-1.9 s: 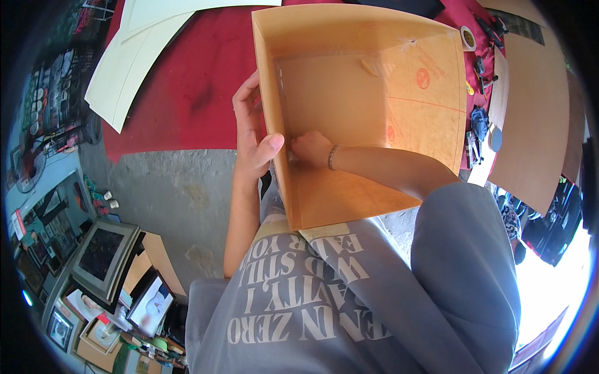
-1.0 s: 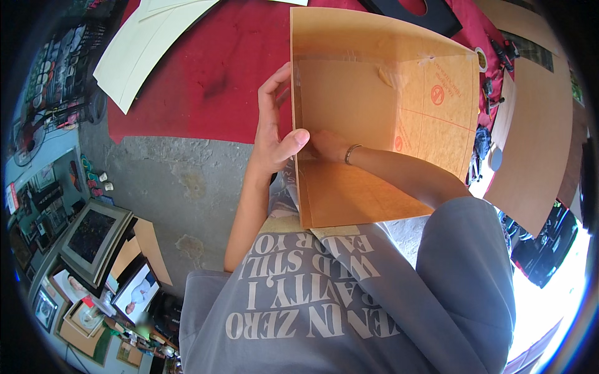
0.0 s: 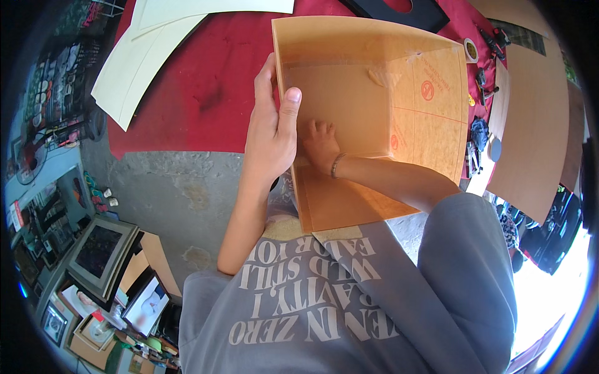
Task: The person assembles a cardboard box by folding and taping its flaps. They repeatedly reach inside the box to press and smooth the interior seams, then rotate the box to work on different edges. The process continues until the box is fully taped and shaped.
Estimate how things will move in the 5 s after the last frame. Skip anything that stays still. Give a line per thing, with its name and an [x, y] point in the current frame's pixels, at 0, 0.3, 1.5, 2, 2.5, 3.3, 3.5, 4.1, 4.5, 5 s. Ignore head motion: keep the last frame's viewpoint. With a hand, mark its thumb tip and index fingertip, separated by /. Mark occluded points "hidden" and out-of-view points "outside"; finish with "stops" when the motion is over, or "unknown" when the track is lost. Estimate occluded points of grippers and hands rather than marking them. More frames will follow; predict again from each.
open box covered in brown paper: [369, 120] [369, 120] [367, 119] [370, 121] [372, 123] [382, 134] stops
curled brown paper strip: hidden hidden [321, 124] [324, 116] [375, 82] [442, 127] [401, 160] [496, 204] hidden hidden
left hand: [295, 87]/[272, 58] [294, 87]/[272, 56] [291, 89]/[270, 58] [298, 88]/[272, 58] [291, 81]/[273, 57] [318, 88]/[293, 54] [359, 179]/[344, 71] [404, 252]/[418, 174] [424, 304]/[416, 268] [338, 158]/[327, 127]
right hand: [311, 150]/[311, 141] [314, 146]/[313, 138] [326, 128]/[324, 124] [338, 119]/[331, 117] [380, 98]/[386, 99] [437, 149]/[449, 148] [415, 194]/[420, 183] [497, 213]/[508, 200] [460, 132]/[462, 130] [459, 122]/[453, 118]

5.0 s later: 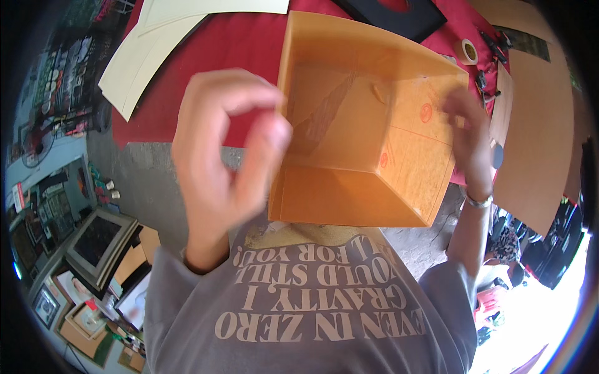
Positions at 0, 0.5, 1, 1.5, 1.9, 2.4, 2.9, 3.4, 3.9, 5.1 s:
crumpled brown paper wad: hidden hidden hidden hidden hidden hidden hidden [307, 87] [312, 100] [165, 96]
left hand: [281, 125]/[270, 96] [279, 87]/[279, 68] [277, 88]/[278, 69] [278, 88]/[278, 69] [279, 89]/[278, 69] [276, 88]/[278, 70] [280, 86]/[281, 69] [279, 66]/[284, 56] [278, 69]/[286, 57] [138, 85]/[180, 93]
right hand: [447, 113]/[442, 110] [308, 84]/[300, 67] [309, 84]/[301, 71] [310, 84]/[305, 75] [303, 78]/[303, 72] [308, 82]/[305, 73] [308, 79]/[316, 81] [306, 78]/[308, 85] [316, 98]/[318, 109] [368, 102]/[377, 119]

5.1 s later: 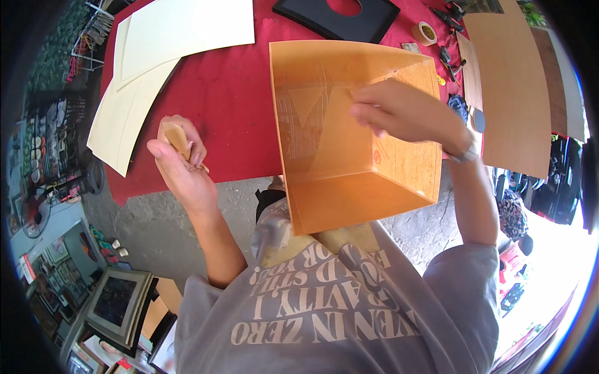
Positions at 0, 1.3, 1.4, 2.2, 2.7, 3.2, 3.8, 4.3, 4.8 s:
crumpled brown paper wad: [178, 142] [259, 122] [259, 122] [261, 122] [262, 124] [261, 125] [261, 93] stops
left hand: [151, 136]/[189, 137] [288, 127]/[269, 124] [288, 127]/[269, 124] [291, 127]/[271, 124] [289, 126]/[270, 124] [289, 125]/[269, 123] [289, 90]/[271, 89] [285, 91]/[271, 92] [283, 90]/[270, 89]
right hand: [356, 110]/[366, 122] [289, 91]/[299, 101] [289, 91]/[299, 102] [300, 103]/[292, 97] [303, 106]/[293, 100] [312, 109]/[305, 99] [304, 98]/[308, 99] [311, 100]/[316, 103] [318, 104]/[323, 105]

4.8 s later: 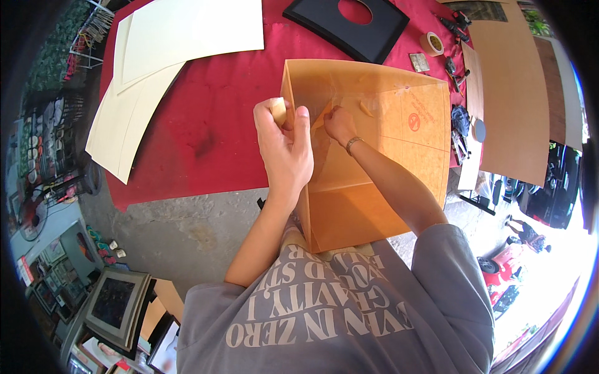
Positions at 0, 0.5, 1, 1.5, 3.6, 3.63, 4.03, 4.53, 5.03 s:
open box covered in brown paper: [367, 150] [366, 153] [372, 151] [372, 151] [356, 141] stops
crumpled brown paper wad: [277, 110] [280, 109] [374, 147] [516, 156] hidden hidden hidden hidden hidden
left hand: [302, 109]/[287, 107] [306, 112]/[289, 107] [373, 161]/[376, 124] [403, 270]/[408, 167] [333, 226]/[287, 202] stops
right hand: [325, 114]/[330, 115] [325, 126]/[331, 131] [372, 174]/[373, 159] [506, 162]/[515, 151] [305, 172]/[313, 162] [305, 172]/[313, 162] [314, 166]/[314, 164] [307, 169]/[307, 162] [319, 170]/[325, 167]

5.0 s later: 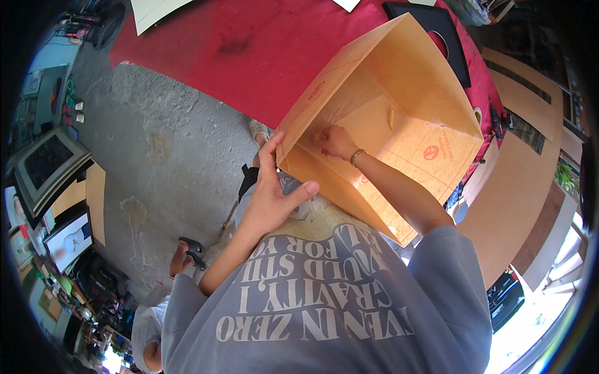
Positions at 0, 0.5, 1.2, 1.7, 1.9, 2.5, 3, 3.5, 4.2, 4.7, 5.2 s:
open box covered in brown paper: [380, 129] [390, 127] [400, 131] [394, 131] [394, 131] [386, 123] [386, 124] [390, 126] [387, 135] stops
crumpled brown paper scrap: [316, 141] [351, 130] [427, 109] [383, 149] [353, 110] [335, 199] [336, 199] [336, 199] [326, 222] [323, 224] [319, 226]
brown backing paper strip: hidden hidden hidden hidden hidden [386, 120] [380, 127] [366, 144] [355, 156] [348, 159] [364, 160]
left hand: [315, 186]/[280, 136] [363, 139]/[352, 81] [357, 133]/[347, 77] [388, 143]/[354, 141] [381, 140]/[346, 104] [332, 202]/[342, 177] [332, 198]/[342, 178] [333, 198]/[340, 179] [325, 222]/[332, 201] [320, 222]/[327, 201] [319, 222]/[321, 207]
right hand: [314, 142]/[320, 144] [307, 148]/[313, 151] [424, 127]/[433, 134] [415, 178]/[428, 170] [400, 147]/[409, 151] [388, 126]/[389, 125] [380, 142]/[378, 136] [365, 162]/[365, 163] [349, 173]/[351, 177] [338, 175]/[342, 184] [366, 165]/[366, 180]

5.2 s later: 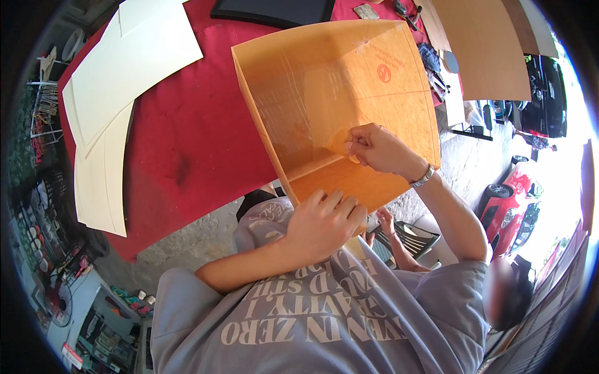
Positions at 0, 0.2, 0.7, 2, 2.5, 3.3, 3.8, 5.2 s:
crumpled brown paper scrap: [360, 229] [360, 229] [345, 193] hidden hidden hidden hidden hidden
left hand: [358, 225]/[349, 217] [357, 228]/[349, 217] [367, 251]/[363, 147] [406, 262]/[394, 245] [364, 211]/[358, 199] [364, 208]/[352, 197] [365, 206]/[355, 196] [367, 204]/[353, 195]
right hand: [347, 146]/[359, 155] [345, 136]/[356, 148] [370, 198]/[373, 180] [453, 58]/[448, 59] [311, 164]/[318, 148] [316, 156]/[320, 146] [313, 149]/[315, 145] [325, 143]/[330, 138]

